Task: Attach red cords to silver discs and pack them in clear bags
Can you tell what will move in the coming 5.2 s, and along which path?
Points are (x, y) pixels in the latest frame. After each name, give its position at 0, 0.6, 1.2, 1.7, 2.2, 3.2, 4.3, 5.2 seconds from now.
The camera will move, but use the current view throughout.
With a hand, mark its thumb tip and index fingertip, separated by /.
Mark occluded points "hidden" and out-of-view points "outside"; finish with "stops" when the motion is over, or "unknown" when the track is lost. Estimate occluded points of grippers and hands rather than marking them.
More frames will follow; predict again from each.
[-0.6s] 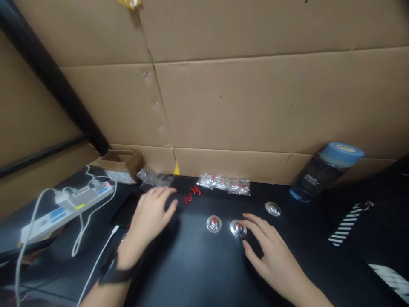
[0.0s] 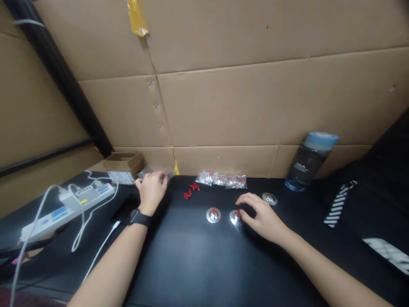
silver disc with red cord: (213, 215) (213, 215) (214, 217) (213, 217) (229, 214) (228, 217) (229, 215) (230, 219)
small clear plastic bag: (160, 175) (208, 194) (202, 191) (201, 188) hidden hidden hidden (206, 203)
left hand: (166, 176)/(166, 178) (198, 193)/(198, 198) (213, 214)/(218, 209) (214, 212)/(214, 215) (221, 208)/(222, 209) (225, 215)/(225, 215) (224, 215)/(224, 215) (220, 217)/(224, 217)
right hand: (243, 210)/(237, 207) (243, 214)/(238, 211) (240, 217)/(233, 217) (240, 214)/(239, 216) (233, 213)/(232, 213) (233, 216)/(234, 218) (234, 220)/(226, 206) (235, 235)/(227, 207)

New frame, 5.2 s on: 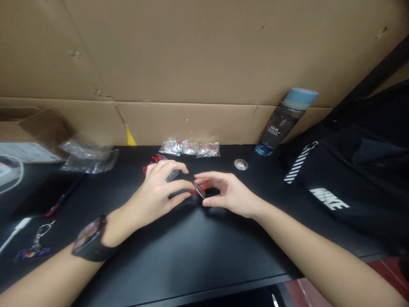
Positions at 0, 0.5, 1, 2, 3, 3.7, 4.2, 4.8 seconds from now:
silver disc with red cord: (199, 190) (199, 193) (202, 191) (205, 193) (201, 194) (197, 195) (194, 195) (191, 193)
silver disc with red cord: (201, 189) (201, 192) (204, 190) (206, 193) (202, 193) (198, 195) (195, 195) (192, 193)
small clear plastic bag: (174, 175) (172, 167) (188, 176) (190, 196) (188, 197) (185, 196) stops
left hand: (188, 190)/(192, 189) (168, 181)/(178, 164) (184, 197)/(194, 180) (189, 205)/(197, 184) stops
right hand: (203, 207)/(195, 178) (202, 206)/(194, 189) (204, 201)/(197, 182) (204, 205)/(201, 190) (203, 203)/(194, 187) (205, 202)/(197, 186) (204, 198)/(200, 190) (199, 199)/(192, 192)

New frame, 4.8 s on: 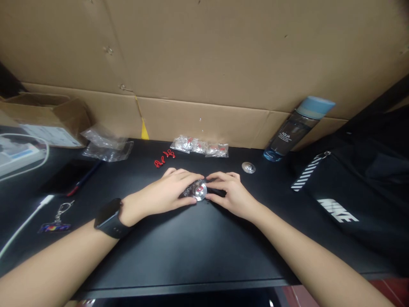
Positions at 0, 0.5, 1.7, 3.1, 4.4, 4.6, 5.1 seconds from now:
silver disc with red cord: (199, 190) (197, 198) (188, 198) (189, 188) (199, 187) (200, 189) (202, 192)
silver disc with red cord: (200, 190) (198, 198) (189, 198) (190, 188) (200, 187) (201, 189) (203, 192)
small clear plastic bag: (193, 191) (189, 203) (183, 203) (193, 187) (200, 181) (200, 182) (202, 193)
left hand: (197, 201)/(205, 181) (195, 190)/(201, 190) (196, 186)/(196, 189) (185, 202)/(197, 174) (196, 178)/(195, 161) (197, 180)/(196, 163) (194, 183)/(200, 186)
right hand: (206, 197)/(200, 189) (207, 200)/(203, 194) (215, 206)/(193, 202) (205, 210)/(196, 186) (212, 185)/(210, 174) (213, 184)/(212, 173) (219, 186)/(213, 185)

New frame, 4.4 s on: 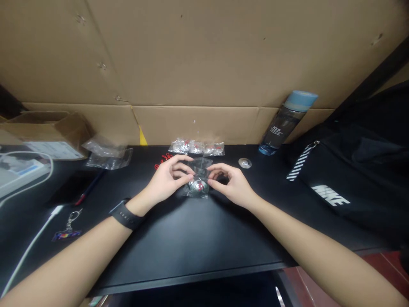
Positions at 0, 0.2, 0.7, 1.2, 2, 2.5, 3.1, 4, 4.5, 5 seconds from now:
silver disc with red cord: (198, 184) (199, 187) (202, 189) (200, 192) (201, 190) (200, 188) (197, 187) (198, 187) (201, 186) (204, 160)
silver disc with red cord: (199, 184) (200, 187) (202, 189) (201, 192) (202, 190) (201, 188) (198, 186) (199, 187) (202, 186) (205, 160)
small clear plastic bag: (198, 179) (199, 180) (202, 191) (200, 194) (201, 191) (199, 189) (197, 187) (201, 187) (204, 186) (206, 161)
left hand: (195, 177)/(192, 161) (195, 178)/(193, 162) (193, 181)/(199, 184) (182, 188)/(202, 199) (197, 199)/(193, 195) (196, 199)/(199, 177) (200, 185)/(199, 168) (202, 186)/(198, 167) (185, 164)/(187, 162) (180, 164)/(180, 159)
right hand: (210, 182)/(207, 171) (211, 181)/(209, 171) (217, 182)/(211, 182) (210, 194)/(210, 192) (208, 199)/(207, 187) (206, 192)/(202, 179) (204, 199)/(201, 181) (204, 200)/(202, 180) (208, 196)/(203, 182) (211, 168)/(206, 156)

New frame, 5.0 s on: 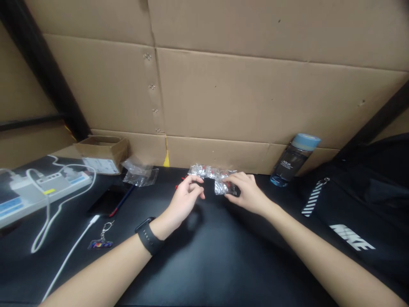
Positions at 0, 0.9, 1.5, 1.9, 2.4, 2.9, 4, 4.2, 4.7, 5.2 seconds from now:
small clear plastic bag: (221, 187) (224, 175) stops
silver metal disc: (258, 192) (258, 192) (261, 195) (260, 195) (261, 195) (261, 196) (240, 204) (238, 205) (237, 205) (242, 204)
silver metal disc: hidden (257, 193) (259, 196) (258, 196) (259, 196) (260, 197) (240, 204) (238, 205) (238, 205) (260, 197)
left hand: (203, 189)/(203, 184) (204, 195)/(207, 193) (210, 220)/(218, 206) unknown
right hand: (227, 194)/(224, 183) (257, 191)/(254, 186) (263, 204)/(253, 197) (258, 198)/(250, 192) (264, 200)/(253, 190) (263, 203)/(250, 193) (241, 211)/(235, 200) (238, 212)/(233, 201) (236, 211)/(235, 202) (263, 206)/(243, 195)

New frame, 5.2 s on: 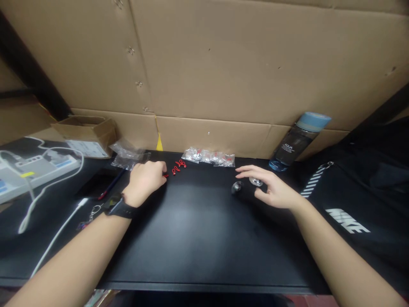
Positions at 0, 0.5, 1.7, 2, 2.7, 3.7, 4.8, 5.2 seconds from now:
silver metal disc: (236, 188) (236, 185) (232, 195) (236, 194) (235, 191) (223, 194) (218, 200) (218, 200)
short red cord: (166, 177) (166, 175) (190, 183) (196, 190) (199, 192) (208, 192) (216, 198) (217, 199)
left hand: (161, 177)/(164, 173) (161, 177)/(164, 173) (186, 185)/(189, 185) (194, 189)/(198, 185) (198, 188)/(198, 190) (206, 197)/(206, 198) (215, 197)/(215, 197) (215, 200)/(219, 200)
right hand: (258, 190)/(238, 179) (235, 192)/(228, 183) (238, 188)/(227, 183) (248, 189)/(233, 184) (236, 200)/(228, 187) (229, 203)/(215, 188) (221, 214)/(220, 183) (220, 214)/(220, 184)

